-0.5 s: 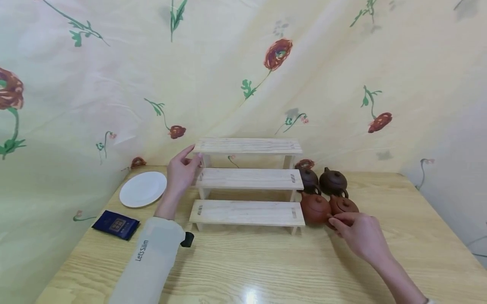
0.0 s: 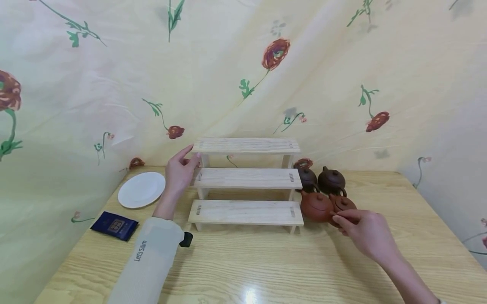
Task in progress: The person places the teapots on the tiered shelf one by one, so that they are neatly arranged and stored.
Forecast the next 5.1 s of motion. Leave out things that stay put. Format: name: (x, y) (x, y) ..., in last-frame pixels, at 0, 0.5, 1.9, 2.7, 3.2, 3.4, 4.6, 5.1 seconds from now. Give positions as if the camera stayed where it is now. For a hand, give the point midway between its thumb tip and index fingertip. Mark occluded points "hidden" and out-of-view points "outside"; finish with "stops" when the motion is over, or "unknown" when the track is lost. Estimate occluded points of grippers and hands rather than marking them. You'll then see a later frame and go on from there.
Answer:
round red clay teapot with domed lid: (317, 208) (322, 207) (300, 177) (274, 159) (257, 154) (253, 152) (227, 137) (215, 138)
right hand: (342, 218) (352, 216) (331, 178) (302, 159) (285, 153) (280, 150) (252, 134) (239, 134)

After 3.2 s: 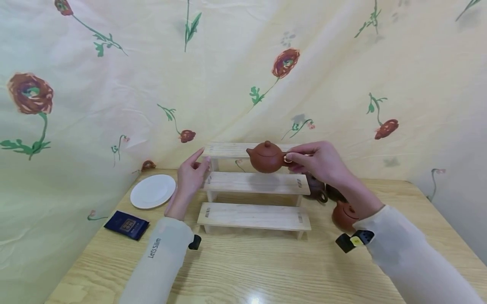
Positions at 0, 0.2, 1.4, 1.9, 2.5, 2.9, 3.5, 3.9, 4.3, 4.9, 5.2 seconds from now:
round red clay teapot with domed lid: (266, 158) (262, 155) (237, 141) (226, 142) stops
right hand: (294, 157) (289, 155) (262, 139) (249, 139) (246, 139) (246, 139) (246, 139) (254, 132) (284, 128) (342, 154) (359, 170)

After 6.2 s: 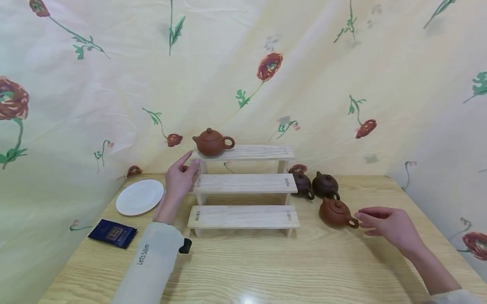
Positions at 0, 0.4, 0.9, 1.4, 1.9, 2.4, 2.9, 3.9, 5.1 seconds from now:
red clay teapot with flat lid: (334, 213) (335, 213) (335, 213) (335, 213) (335, 213) (336, 212) (333, 206) (323, 185) (310, 172)
right hand: (365, 213) (361, 221) (359, 222) (359, 222) (362, 222) (362, 218) (360, 210) (353, 186) (340, 171)

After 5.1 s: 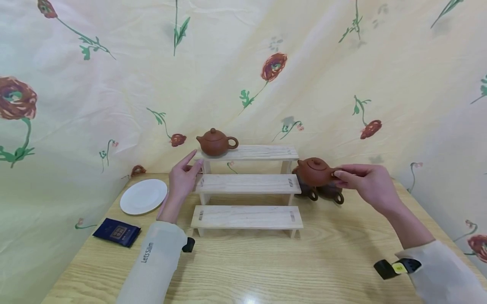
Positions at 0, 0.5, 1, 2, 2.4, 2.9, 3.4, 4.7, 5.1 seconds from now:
red clay teapot with flat lid: (314, 172) (307, 166) (297, 158) (271, 144) stops
right hand: (344, 172) (338, 165) (326, 155) (297, 140) (295, 139) (295, 139) (296, 137) (324, 194) (321, 195)

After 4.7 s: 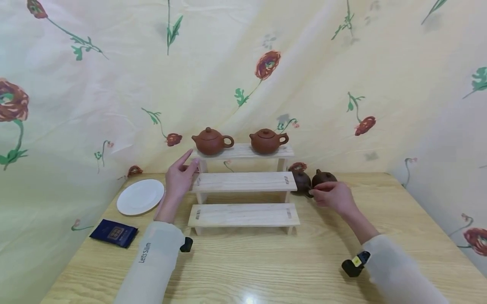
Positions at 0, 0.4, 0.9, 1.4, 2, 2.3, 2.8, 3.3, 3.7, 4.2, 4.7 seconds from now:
dark brown clay teapot: (301, 182) (301, 182) (301, 182) (302, 183) (305, 180) (309, 176) (315, 172) (317, 170) (308, 170) (290, 168) (266, 168)
left hand: (203, 153) (202, 153) (202, 153) (202, 153) (203, 153) (203, 153) (202, 155) (200, 168) (202, 179) (204, 184) (205, 184)
right hand: (320, 191) (317, 192) (317, 192) (320, 192) (328, 189) (333, 185) (343, 178) (348, 176) (341, 174) (322, 170) (296, 169)

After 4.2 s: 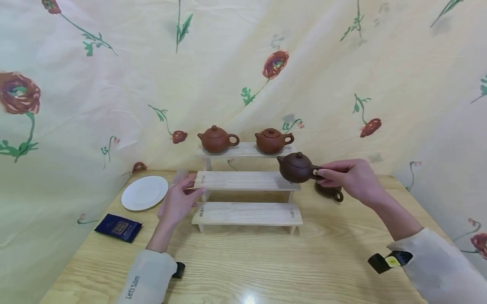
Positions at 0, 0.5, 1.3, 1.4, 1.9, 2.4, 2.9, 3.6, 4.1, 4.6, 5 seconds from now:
dark brown clay teapot: (296, 168) (273, 167) (244, 169) (241, 169) (233, 169) (225, 170) (217, 172) stops
right hand: (327, 171) (302, 169) (273, 169) (270, 170) (261, 169) (251, 169) (242, 170) (240, 172) (242, 171) (274, 162) (312, 162)

